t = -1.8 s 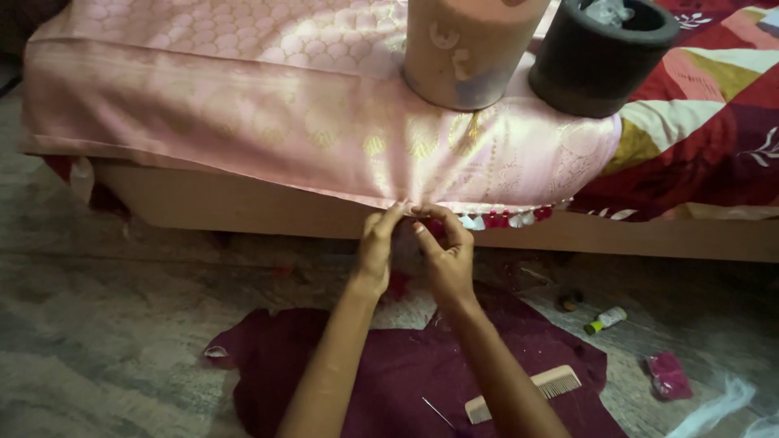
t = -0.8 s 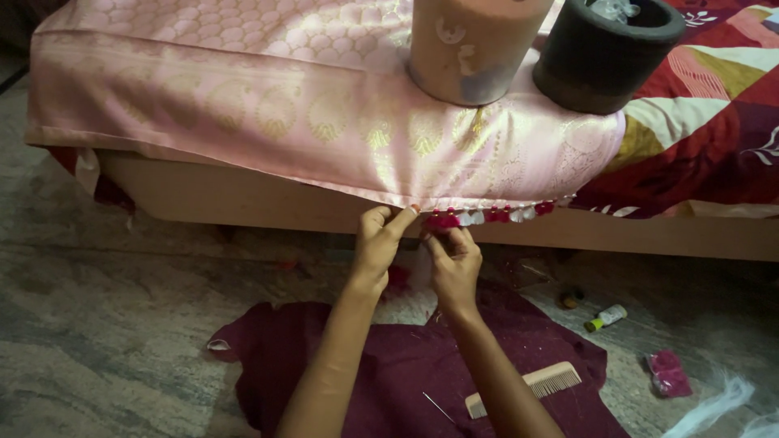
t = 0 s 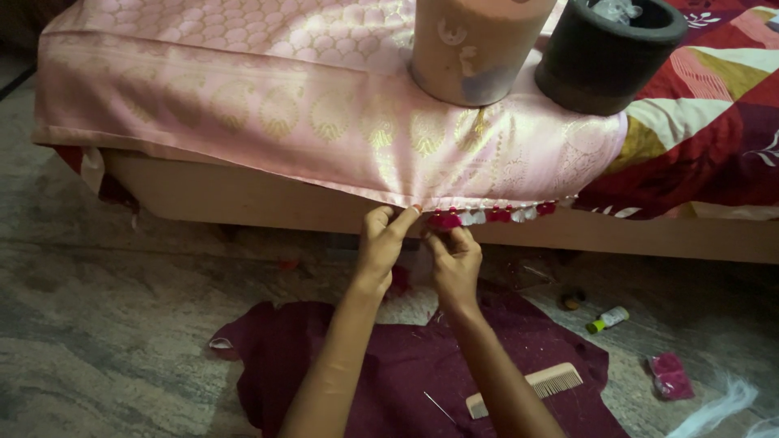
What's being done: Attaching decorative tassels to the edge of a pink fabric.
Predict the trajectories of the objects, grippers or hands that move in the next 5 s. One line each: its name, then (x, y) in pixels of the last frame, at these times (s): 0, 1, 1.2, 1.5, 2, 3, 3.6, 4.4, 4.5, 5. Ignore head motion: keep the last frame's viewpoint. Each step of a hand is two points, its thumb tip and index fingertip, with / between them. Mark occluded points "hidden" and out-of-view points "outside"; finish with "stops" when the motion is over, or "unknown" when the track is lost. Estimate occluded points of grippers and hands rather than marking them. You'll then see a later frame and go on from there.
white thread bundle: (421, 265) (419, 264) (420, 264) (413, 261) (417, 259) (426, 255) (424, 255) (434, 204) (423, 225) (436, 182)
threaded sewing needle: hidden hidden (421, 221) (425, 198) (422, 201) hidden hidden hidden hidden hidden
left hand: (416, 207)/(415, 220) (415, 209)/(413, 220) (415, 210)/(416, 220) (416, 209)/(417, 215) (416, 188)/(426, 215) (425, 228)/(435, 222) (420, 215)/(434, 211) (417, 212)/(433, 203) (416, 212)/(435, 204) (417, 210)/(438, 208)
right hand: (428, 234)/(426, 224) (427, 233)/(425, 224) (425, 231)/(423, 223) (425, 227)/(437, 212) (440, 210)/(430, 212) (441, 199)/(432, 195) (440, 174)/(429, 176) (450, 147)/(440, 149) (455, 129)/(446, 131) (482, 75)/(476, 79)

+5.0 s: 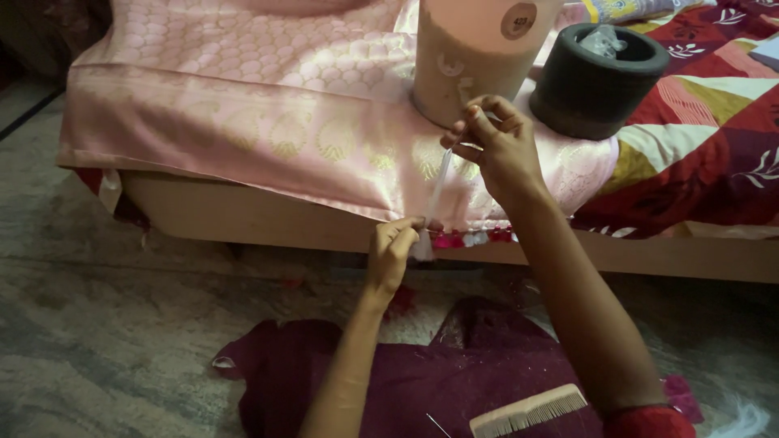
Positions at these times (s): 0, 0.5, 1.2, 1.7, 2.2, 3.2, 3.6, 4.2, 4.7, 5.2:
white thread bundle: (432, 204) (441, 217) (414, 280) (415, 254) (412, 261) (406, 254) (415, 259) (399, 258) (396, 237) (407, 234)
threaded sewing needle: hidden hidden hidden hidden hidden hidden (436, 333) (407, 328) (400, 287) hidden
left hand: (414, 231)/(434, 230) (422, 242)/(423, 225) (413, 243)/(401, 246) (413, 248)/(399, 256) (394, 238)/(392, 231) (396, 218)/(405, 229) (403, 228)/(411, 227) (400, 224)/(409, 226) (393, 229)/(399, 236) (407, 217)/(411, 219)
right hand: (474, 108)/(468, 111) (504, 147)/(498, 153) (397, 358)/(388, 348) (433, 267)/(417, 278) (412, 250)/(405, 254) (402, 302)/(399, 278) (427, 298)/(407, 301) (398, 295)/(387, 302) (397, 218)/(397, 227) (410, 236)/(404, 234)

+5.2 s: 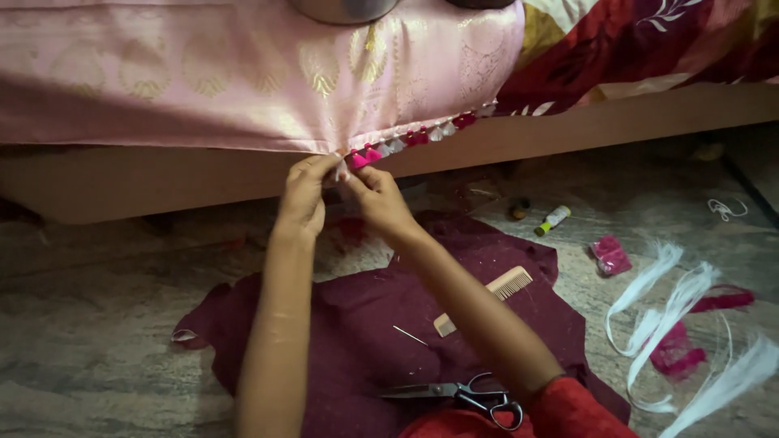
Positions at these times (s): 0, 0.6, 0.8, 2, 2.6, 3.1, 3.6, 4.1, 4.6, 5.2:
white thread bundle: (342, 174) (348, 189) (348, 194) (340, 194) (344, 200) (347, 198) (353, 184) (350, 184) (352, 198) (352, 197)
beige comb: (483, 301) (483, 301) (516, 329) (415, 206) (436, 199) (460, 329) stops
left hand: (337, 155)/(343, 158) (335, 157)/(346, 154) (333, 159)/(343, 160) (328, 161)/(339, 162) (335, 168)/(347, 181) (343, 184)/(353, 180) (340, 176)/(347, 178) (348, 180)/(356, 183) (351, 181)/(351, 177) (348, 182)/(347, 179)
right hand: (346, 176)/(340, 175) (485, 322)/(476, 310) (488, 335)/(487, 327) (408, 199)/(395, 187) (393, 191)/(387, 197) (375, 202)/(367, 193) (356, 182)/(346, 192) (351, 189)/(342, 196) (397, 74)/(393, 72) (397, 77)/(387, 76)

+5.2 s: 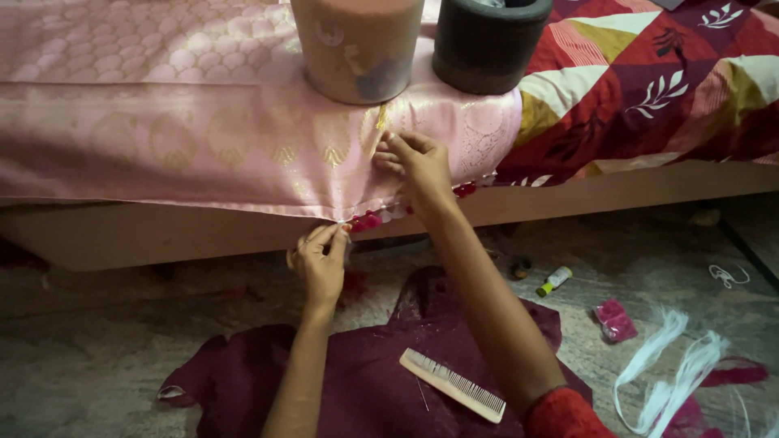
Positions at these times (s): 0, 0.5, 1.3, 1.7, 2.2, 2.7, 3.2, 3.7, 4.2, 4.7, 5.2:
gold thread strand: (382, 127) (388, 140) (461, 202) (476, 215) hidden hidden (610, 321) (467, 267) (393, 240) (349, 223) (341, 222)
left hand: (344, 230)/(343, 227) (340, 230)/(342, 225) (336, 228)/(337, 224) (332, 228)/(331, 221) (333, 223)/(331, 219) (335, 222)/(330, 217) (336, 223)/(334, 218) (336, 223)/(335, 216) (337, 223)/(337, 219) (339, 226)/(347, 229) (340, 225)/(349, 231)
right hand: (393, 138)/(385, 137) (398, 143)/(388, 142) (474, 215)/(474, 206) (490, 221)/(487, 214) unknown

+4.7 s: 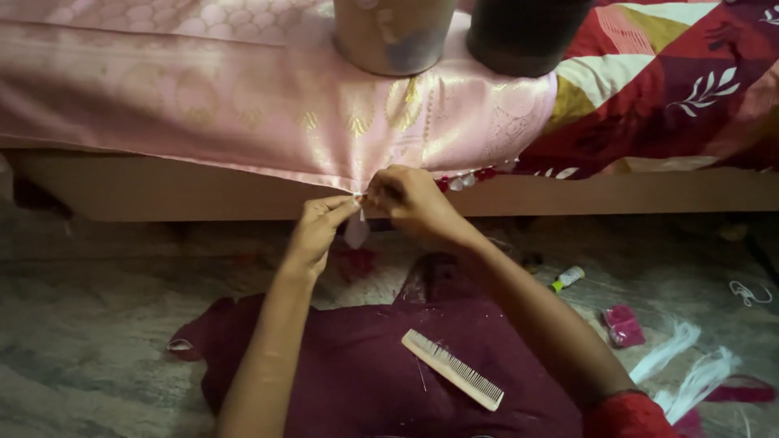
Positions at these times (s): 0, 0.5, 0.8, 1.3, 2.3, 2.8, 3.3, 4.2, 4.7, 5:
white thread bundle: (357, 227) (350, 223) (351, 199) hidden hidden (355, 200) (355, 199) (362, 209) (364, 215) (365, 219)
gold thread strand: (366, 198) (358, 197) (347, 179) hidden hidden (361, 194) (370, 196) (364, 198) (368, 201) (370, 203)
right hand: (377, 199)/(374, 200) (366, 199)/(366, 197) (337, 175)/(335, 170) (328, 199)/(323, 192) (345, 193)/(340, 181) (369, 196)/(361, 189) (391, 194)/(379, 189) (373, 204)/(369, 195) (373, 209)/(365, 197) (389, 202)/(381, 191)

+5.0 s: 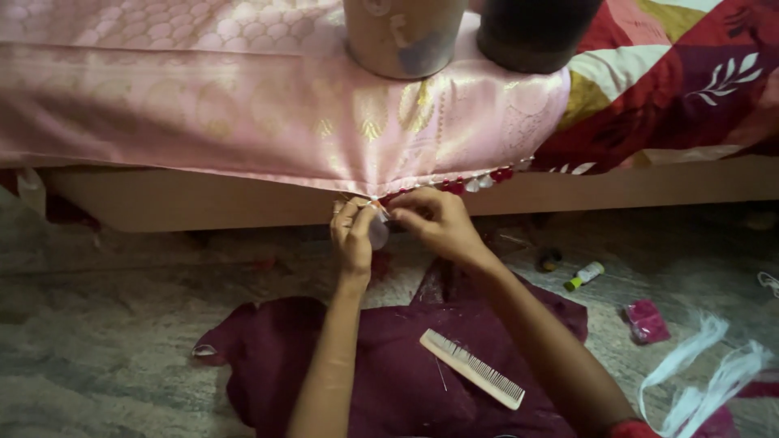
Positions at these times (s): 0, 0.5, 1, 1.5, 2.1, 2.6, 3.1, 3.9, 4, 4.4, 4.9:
white thread bundle: (379, 229) (379, 228) (375, 213) (379, 219) stops
gold thread strand: (383, 212) (380, 204) (381, 203) (376, 202) (380, 201) (376, 204) (375, 203) (375, 189) (375, 189) (372, 191) (374, 198)
left hand: (372, 206)/(379, 212) (374, 207)/(377, 210) (382, 214)/(372, 210) (365, 202)/(363, 196) (372, 205)/(368, 202) (367, 199)/(369, 198) (360, 196)/(360, 199) (368, 198)/(362, 193) stops
right hand: (402, 211)/(394, 199) (395, 198)/(391, 199) (386, 199)/(380, 202) (393, 206)/(387, 203) (383, 208)/(380, 195) (387, 208)/(383, 204) (386, 209)/(384, 210) (380, 192)/(379, 184) (383, 193)/(383, 187) (380, 194)/(378, 188) (385, 207)/(382, 204)

